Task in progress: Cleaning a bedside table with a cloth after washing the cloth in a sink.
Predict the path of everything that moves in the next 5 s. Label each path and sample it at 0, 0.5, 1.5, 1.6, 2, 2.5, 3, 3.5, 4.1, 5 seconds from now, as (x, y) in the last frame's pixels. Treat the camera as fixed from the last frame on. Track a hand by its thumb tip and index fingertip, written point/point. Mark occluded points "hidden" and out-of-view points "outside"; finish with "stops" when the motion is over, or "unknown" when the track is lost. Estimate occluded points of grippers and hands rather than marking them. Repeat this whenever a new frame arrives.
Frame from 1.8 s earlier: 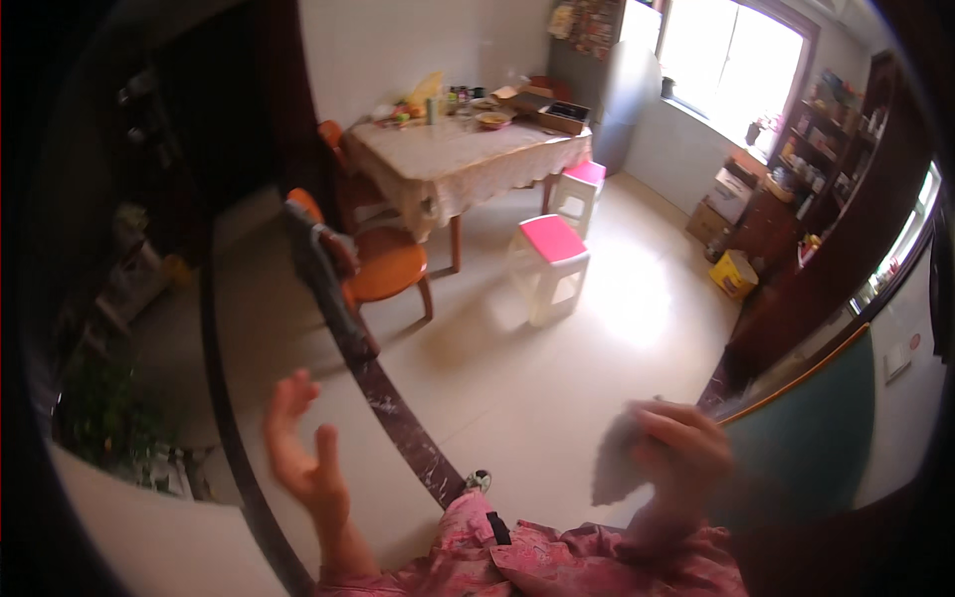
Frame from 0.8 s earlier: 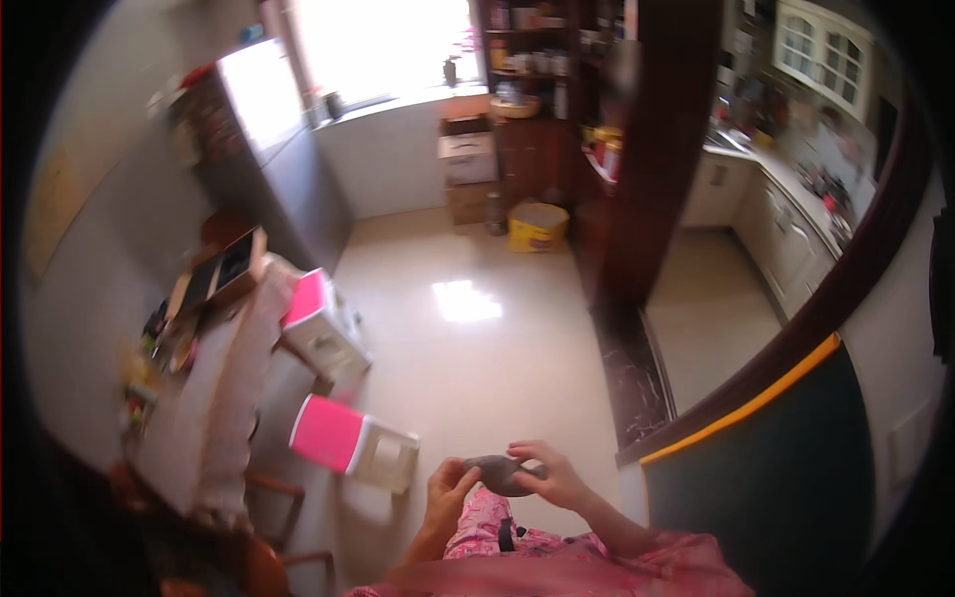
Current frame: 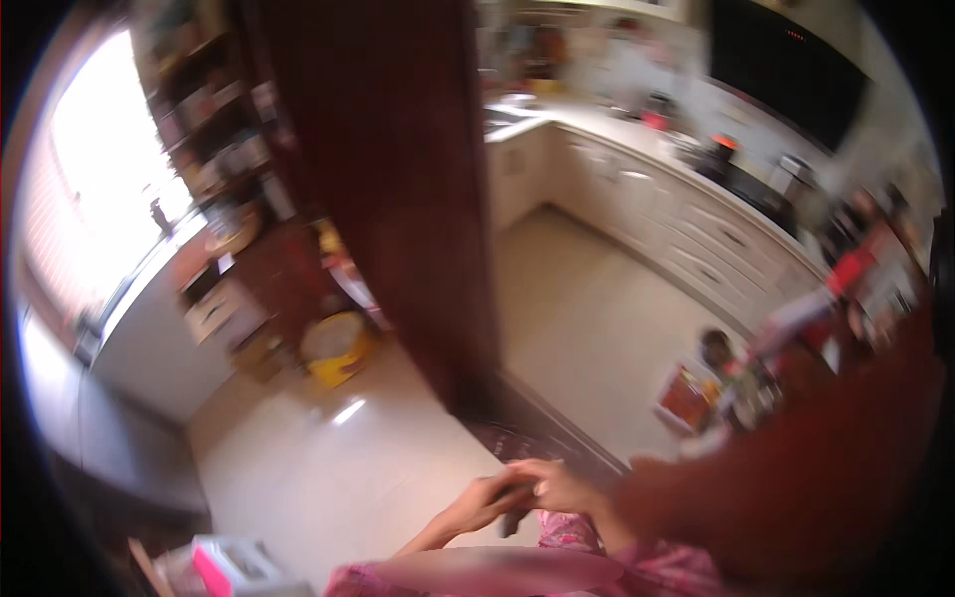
grey cleaning cloth: (515, 500) (617, 307) (565, 146) (556, 135) (505, 118) (489, 151) (487, 172) (484, 162) (488, 169) (482, 147)
left hand: (526, 496)/(529, 488) (616, 308)/(610, 299) (556, 137)/(553, 141) (544, 133)/(539, 136) (492, 119)/(483, 122) (478, 149)/(473, 158) (480, 172)/(475, 177) (477, 160)/(486, 164) (484, 171)/(475, 173) (475, 152)/(484, 156)
right hand: (520, 504)/(512, 474) (631, 309)/(630, 305) (585, 149)/(579, 148) (574, 133)/(568, 133) (522, 110)/(516, 108) (501, 151)/(499, 147) (495, 169)/(491, 166) (483, 140)/(482, 142) (498, 166)/(494, 166) (482, 139)/(482, 139)

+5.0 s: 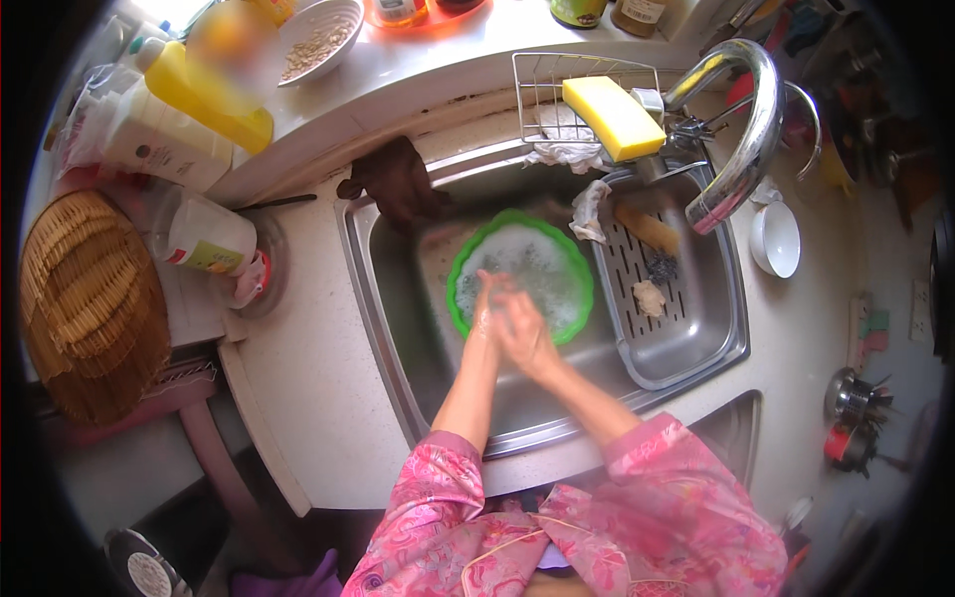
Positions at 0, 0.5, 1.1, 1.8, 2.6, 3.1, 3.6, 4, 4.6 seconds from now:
grey cleaning cloth: (504, 291) (508, 297) (514, 295) (502, 297) (509, 306) (514, 297) (502, 294) (517, 307) (510, 304)
left hand: (487, 271)/(511, 276) (475, 286)/(502, 293) (486, 280)/(505, 284) (474, 281)/(497, 287) (474, 281)/(479, 280) (499, 271)/(514, 277) (472, 282)/(483, 286) (497, 269)/(514, 275) (526, 306)/(530, 290)
right hand: (500, 310)/(505, 298) (499, 296)/(507, 294) (538, 312)/(526, 285) (479, 322)/(491, 318) (540, 299)/(535, 285) (491, 348)/(491, 320) (536, 293)/(546, 281) (533, 312)/(527, 294) (544, 308)/(509, 285)

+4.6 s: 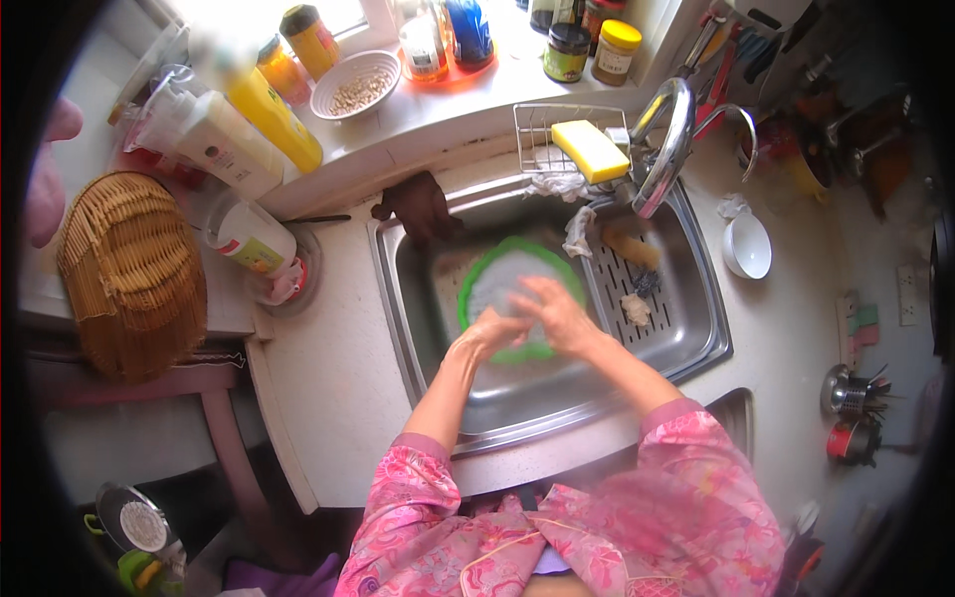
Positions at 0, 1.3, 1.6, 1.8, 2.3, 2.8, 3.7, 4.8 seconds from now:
grey cleaning cloth: (513, 316) hidden hidden (518, 315) (511, 323) (462, 281) (449, 413) outside
left hand: (527, 318)/(531, 307) (504, 312)/(501, 304) (510, 309)/(505, 304) (513, 306)/(509, 306) (500, 291)/(499, 287) (493, 315)/(478, 277) (456, 429)/(430, 420) outside
right hand: (543, 319)/(513, 297) (520, 327)/(514, 315) (524, 347)/(509, 331) (522, 353)/(523, 341) (514, 331)/(514, 320) (573, 287)/(523, 271) (517, 366)/(508, 355) outside

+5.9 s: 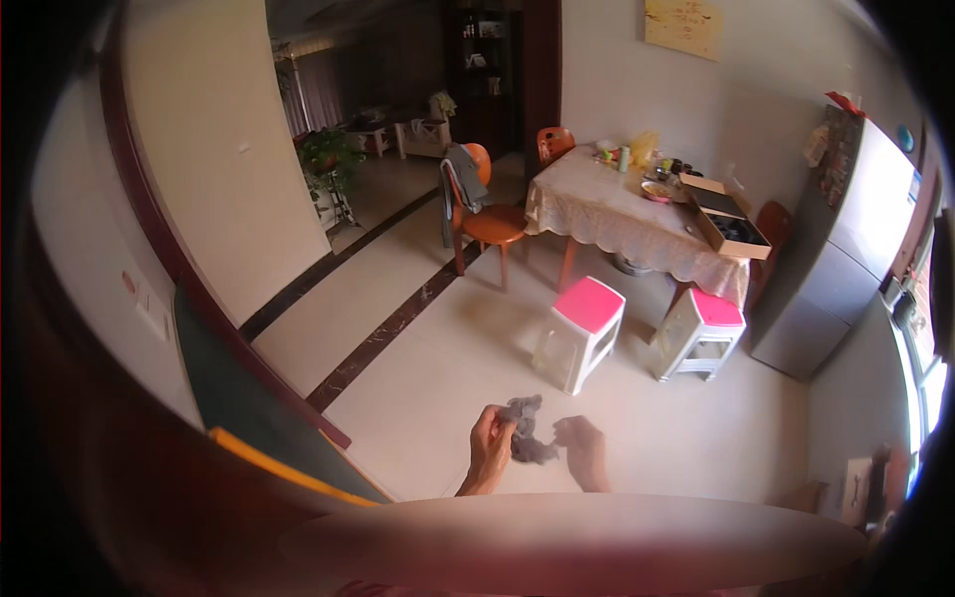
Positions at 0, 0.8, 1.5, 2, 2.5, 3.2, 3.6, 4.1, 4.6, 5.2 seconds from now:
grey cleaning cloth: (525, 430) (451, 251) (367, 210) (369, 206) (372, 162) (374, 135) (387, 132) (374, 131) (361, 122) (355, 117)
left hand: (519, 427)/(517, 421) (442, 253)/(442, 255) (336, 197)/(343, 192) (382, 190)/(382, 195) (368, 160)/(377, 163) (373, 132)/(379, 131) (391, 127)/(392, 129) (373, 127)/(377, 128) (357, 122)/(361, 120) (357, 120)/(355, 117)
right hand: (563, 431)/(558, 430) (460, 243)/(461, 240) (364, 203)/(355, 206) (382, 200)/(386, 195) (377, 157)/(376, 154) (378, 131)/(378, 135) (387, 128)/(387, 133) (376, 125)/(377, 127) (363, 120)/(363, 120) (354, 113)/(352, 116)

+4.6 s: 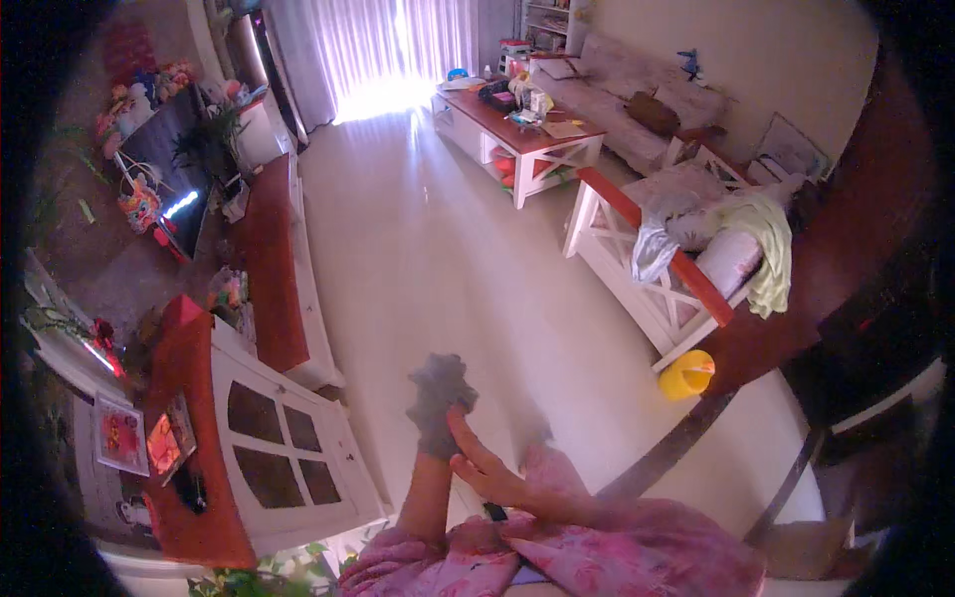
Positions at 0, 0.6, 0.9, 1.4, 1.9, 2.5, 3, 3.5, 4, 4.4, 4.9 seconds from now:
grey cleaning cloth: (440, 400) (431, 253) (422, 224) (395, 312) (389, 467) hidden hidden hidden hidden hidden hidden
left hand: (418, 388)/(445, 368) (439, 252)/(436, 226) (406, 211)/(393, 193) (403, 261)/(376, 263) (379, 523)/(351, 543) unknown
right hand: (451, 454)/(452, 414) (427, 222)/(417, 217) (396, 230)/(380, 237) (406, 273)/(394, 267) (379, 474)/(365, 492) unknown

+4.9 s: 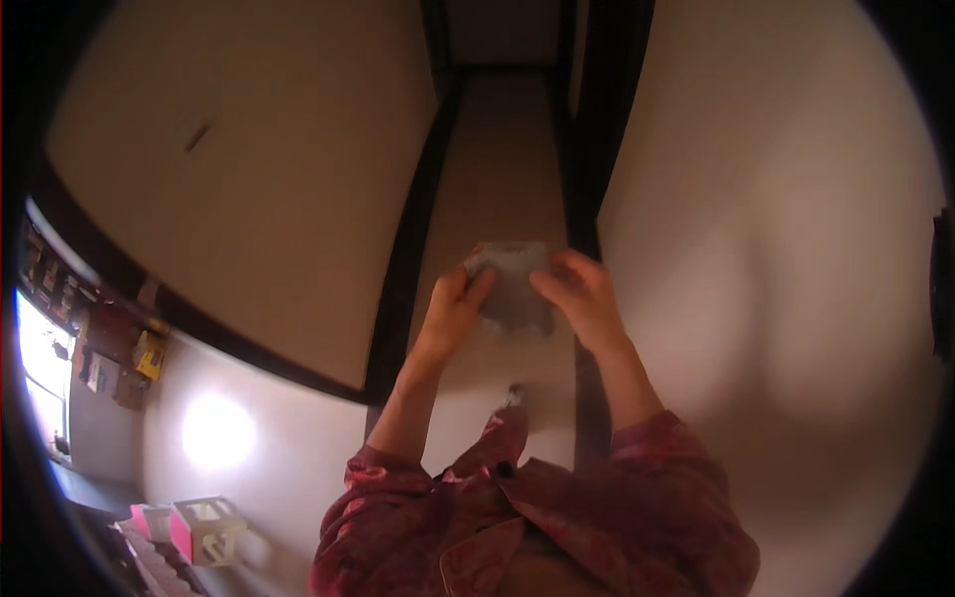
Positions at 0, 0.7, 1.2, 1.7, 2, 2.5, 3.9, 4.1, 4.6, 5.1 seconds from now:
grey cleaning cloth: (512, 284) (540, 79) (525, 38) (491, 24) (489, 24) (499, 4) (569, 17) (580, 32) (629, 29) (646, 37)
left hand: (492, 274)/(501, 265) (526, 56)/(530, 65) (523, 39)/(517, 38) (481, 20)/(482, 24) (486, 25)/(486, 26) (493, 4)/(492, 5) (556, 8)/(563, 8) (574, 20)/(581, 22) (629, 28)/(634, 28) (644, 35)/(646, 39)
right hand: (536, 275)/(536, 268) (566, 83)/(567, 81) (530, 35)/(527, 39) (496, 16)/(495, 19) (496, 20)/(496, 18) (505, 3)/(505, 0) (583, 19)/(583, 22) (592, 38)/(593, 41) (639, 26)/(639, 27) (656, 37)/(656, 39)

